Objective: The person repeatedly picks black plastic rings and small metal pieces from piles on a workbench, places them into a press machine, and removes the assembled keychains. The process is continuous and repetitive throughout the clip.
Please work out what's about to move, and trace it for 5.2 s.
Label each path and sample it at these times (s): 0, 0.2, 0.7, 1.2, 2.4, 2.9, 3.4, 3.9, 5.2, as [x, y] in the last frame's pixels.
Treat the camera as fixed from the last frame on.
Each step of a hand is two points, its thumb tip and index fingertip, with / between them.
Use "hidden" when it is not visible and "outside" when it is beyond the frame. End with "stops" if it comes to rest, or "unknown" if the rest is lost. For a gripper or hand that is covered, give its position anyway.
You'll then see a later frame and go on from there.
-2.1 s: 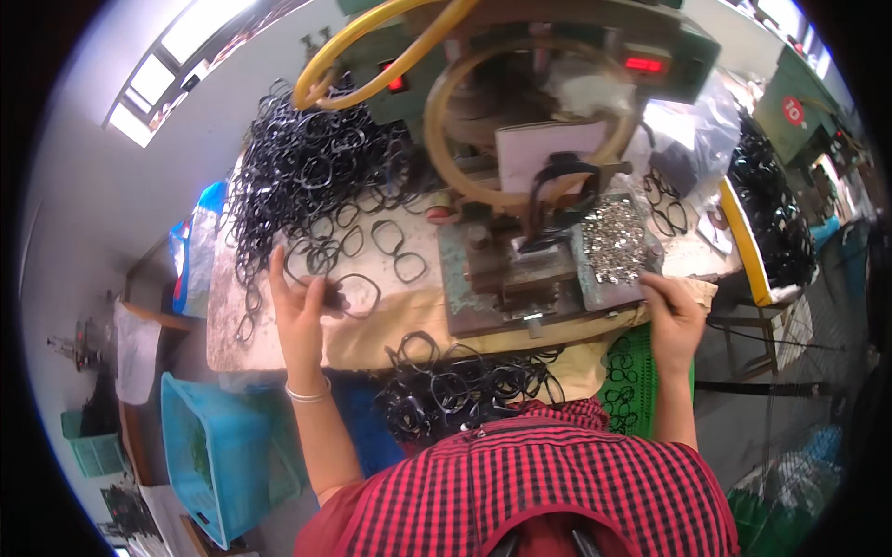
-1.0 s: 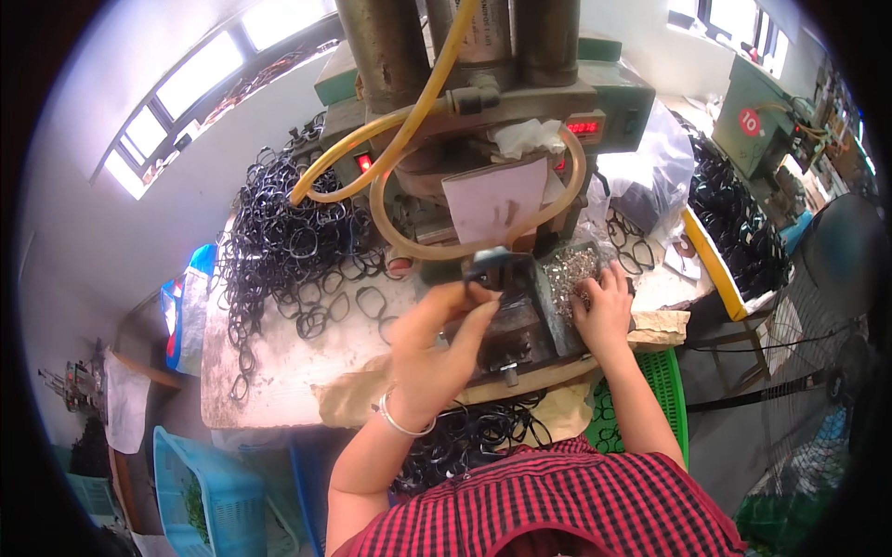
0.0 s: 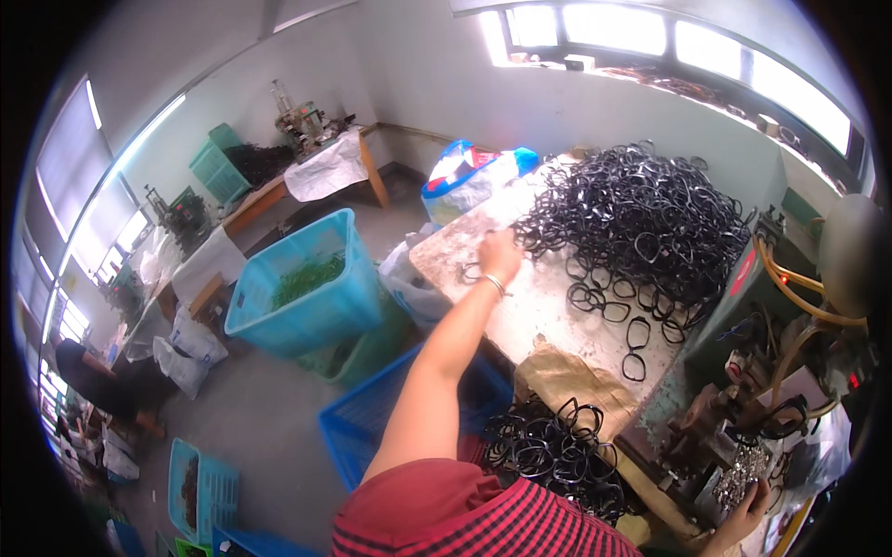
black plastic eyeglass frame: [778, 421] [778, 421] [778, 421] [762, 411] hidden hidden hidden hidden hidden
black plastic eyeglass frame: [478, 269] [501, 278] [527, 279] [580, 266] [580, 264] [733, 413] [761, 411] [762, 414] [752, 416]
left hand: [520, 252]/[508, 243] [523, 280]/[503, 277] [516, 289]/[531, 285] [584, 272]/[594, 271] [598, 259]/[595, 259] [707, 419]/[713, 401] [744, 420]/[747, 405] [716, 492]/[737, 476] [638, 336]/[638, 331]
right hand: [755, 485]/[759, 477] [747, 496]/[749, 490] [731, 498]/[738, 488] [728, 431]/[748, 415] [629, 360]/[615, 368] [720, 501]/[732, 499] [759, 474]/[755, 470] [766, 514]/[759, 508] [734, 435]/[740, 427]

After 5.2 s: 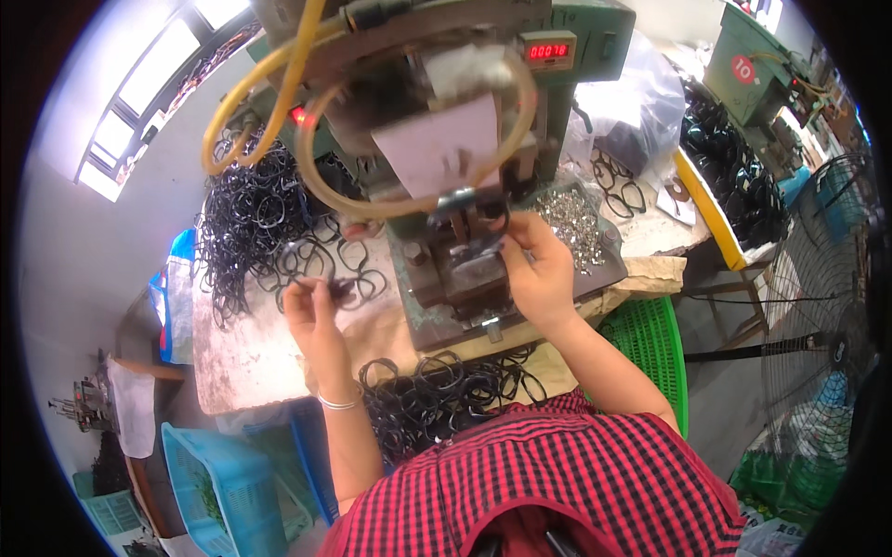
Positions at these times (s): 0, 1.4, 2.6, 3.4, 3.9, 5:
black plastic eyeglass frame: [339, 290] [473, 213] [473, 212] hidden hidden hidden
black plastic eyeglass frame: hidden hidden [289, 276] [317, 222] [438, 260] [486, 208]
left hand: [320, 283]/[317, 278] [451, 274]/[439, 249] [289, 286]/[284, 281] [319, 243]/[301, 231] [422, 289]/[405, 275] [297, 290]/[288, 282]
right hand: [499, 238]/[497, 226] [543, 228]/[540, 221] [548, 253]/[542, 241] [470, 245]/[480, 203] [521, 250]/[519, 214] [575, 225]/[575, 216]

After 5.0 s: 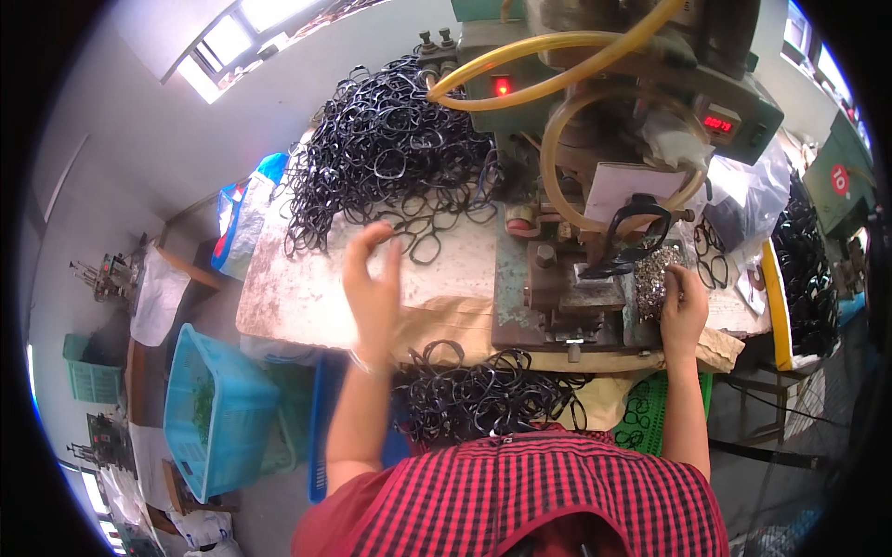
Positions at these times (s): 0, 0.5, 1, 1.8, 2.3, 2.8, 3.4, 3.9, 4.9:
black plastic eyeglass frame: hidden [399, 214] [452, 252] [495, 238] [504, 254] [507, 204] [510, 209] [614, 233] [620, 235]
left hand: [401, 246]/[394, 236] [409, 219]/[395, 224] [439, 239]/[437, 242] [465, 246]/[452, 217] [485, 254]/[467, 245] [494, 216]/[472, 202] [499, 236]/[486, 218] [593, 263]/[584, 255] [355, 199]/[357, 196]
right hand: [670, 278]/[672, 270] [679, 308]/[681, 301] [632, 274]/[633, 259] [634, 262]/[643, 241] [673, 280]/[674, 275] [639, 260]/[634, 246] [595, 275]/[607, 225] [664, 297]/[672, 297] [666, 280]/[663, 272]

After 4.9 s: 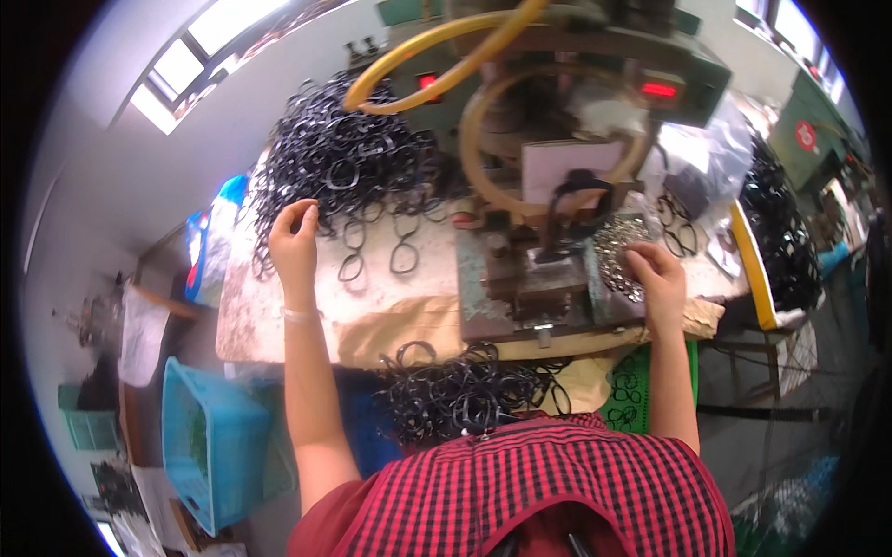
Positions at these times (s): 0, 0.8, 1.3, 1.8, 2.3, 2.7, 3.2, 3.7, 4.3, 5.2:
black plastic eyeglass frame: [574, 216] [574, 216] [548, 283] hidden hidden hidden hidden hidden hidden hidden
grey tape strip: hidden hidden hidden hidden [564, 323] [612, 266] [559, 330] [494, 315] [444, 163] hidden
left hand: [314, 211]/[315, 209] [401, 236]/[399, 231] [419, 237]/[424, 236] [502, 282]/[495, 252] [543, 347]/[560, 337] [530, 372]/[546, 354] [542, 309]/[556, 310] [474, 331]/[476, 326] [441, 140]/[455, 147] [372, 256]/[373, 251]
right hand: [633, 256]/[629, 248] [621, 268]/[621, 256] [563, 247]/[576, 211] [587, 285]/[592, 242] [587, 351]/[607, 279] [630, 307]/[630, 238] [568, 391]/[580, 333] [693, 277]/[657, 240] [666, 296]/[674, 288] [658, 258]/[660, 249]

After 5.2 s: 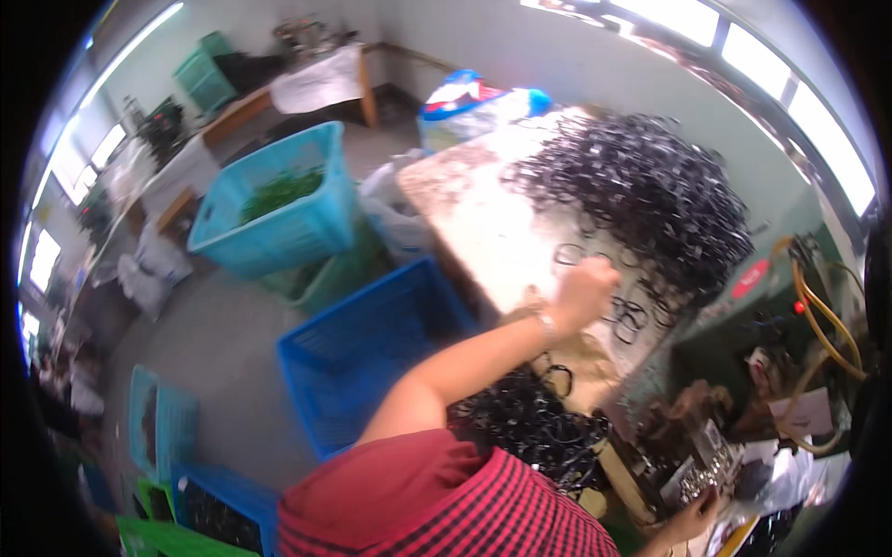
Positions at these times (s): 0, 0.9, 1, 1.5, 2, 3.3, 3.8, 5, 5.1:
black plastic eyeglass frame: [585, 262] [712, 406] [716, 406] [719, 410] [722, 429] [666, 429] hidden hidden hidden
black plastic eyeglass frame: hidden [683, 346] [683, 346] [683, 346] [599, 294] [745, 329] [744, 427] stops
left hand: [608, 286]/[614, 285] [729, 431]/[734, 420] [736, 433]/[738, 423] [734, 435]/[739, 420] [594, 298]/[593, 292] [732, 336]/[733, 322] [725, 433]/[732, 417] [635, 256]/[632, 251] [636, 260]/[634, 253]
right hand: [707, 492]/[714, 489] [716, 482]/[721, 479] [721, 481]/[726, 478] [706, 462]/[711, 457] [703, 484]/[708, 480] [718, 431]/[734, 417] [700, 477]/[709, 475] [708, 470]/[711, 472] [711, 472]/[713, 475]

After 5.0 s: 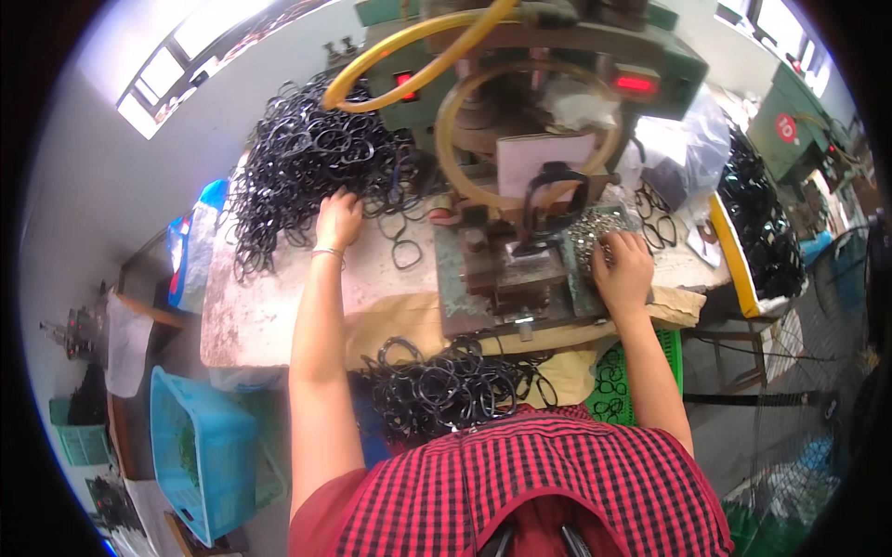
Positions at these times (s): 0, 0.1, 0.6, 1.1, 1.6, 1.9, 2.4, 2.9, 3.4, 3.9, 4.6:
black plastic eyeglass frame: hidden [354, 204] [384, 253] [412, 187] [549, 212] [554, 202] [553, 212] [553, 212] [551, 210] hidden hidden
black plastic eyeglass frame: hidden hidden hidden hidden hidden hidden hidden [360, 264] [377, 273] [395, 190] [553, 201]
left hand: [358, 204]/[354, 203] [363, 204]/[359, 201] [380, 252]/[374, 251] [396, 210]/[377, 195] [529, 245]/[517, 236] [537, 234]/[526, 226] [303, 243]/[299, 233] [355, 265]/[354, 258] [366, 254]/[364, 257] [386, 216]/[376, 199] [534, 238]/[526, 225]
right hand: [603, 247]/[608, 245] [607, 246]/[612, 245] [602, 249]/[602, 245] [526, 241]/[532, 213] [604, 256]/[610, 251] [609, 249]/[611, 243] [617, 260]/[618, 252] [652, 294]/[654, 288] [553, 240]/[556, 215] [535, 241]/[543, 205] [612, 248]/[616, 246]

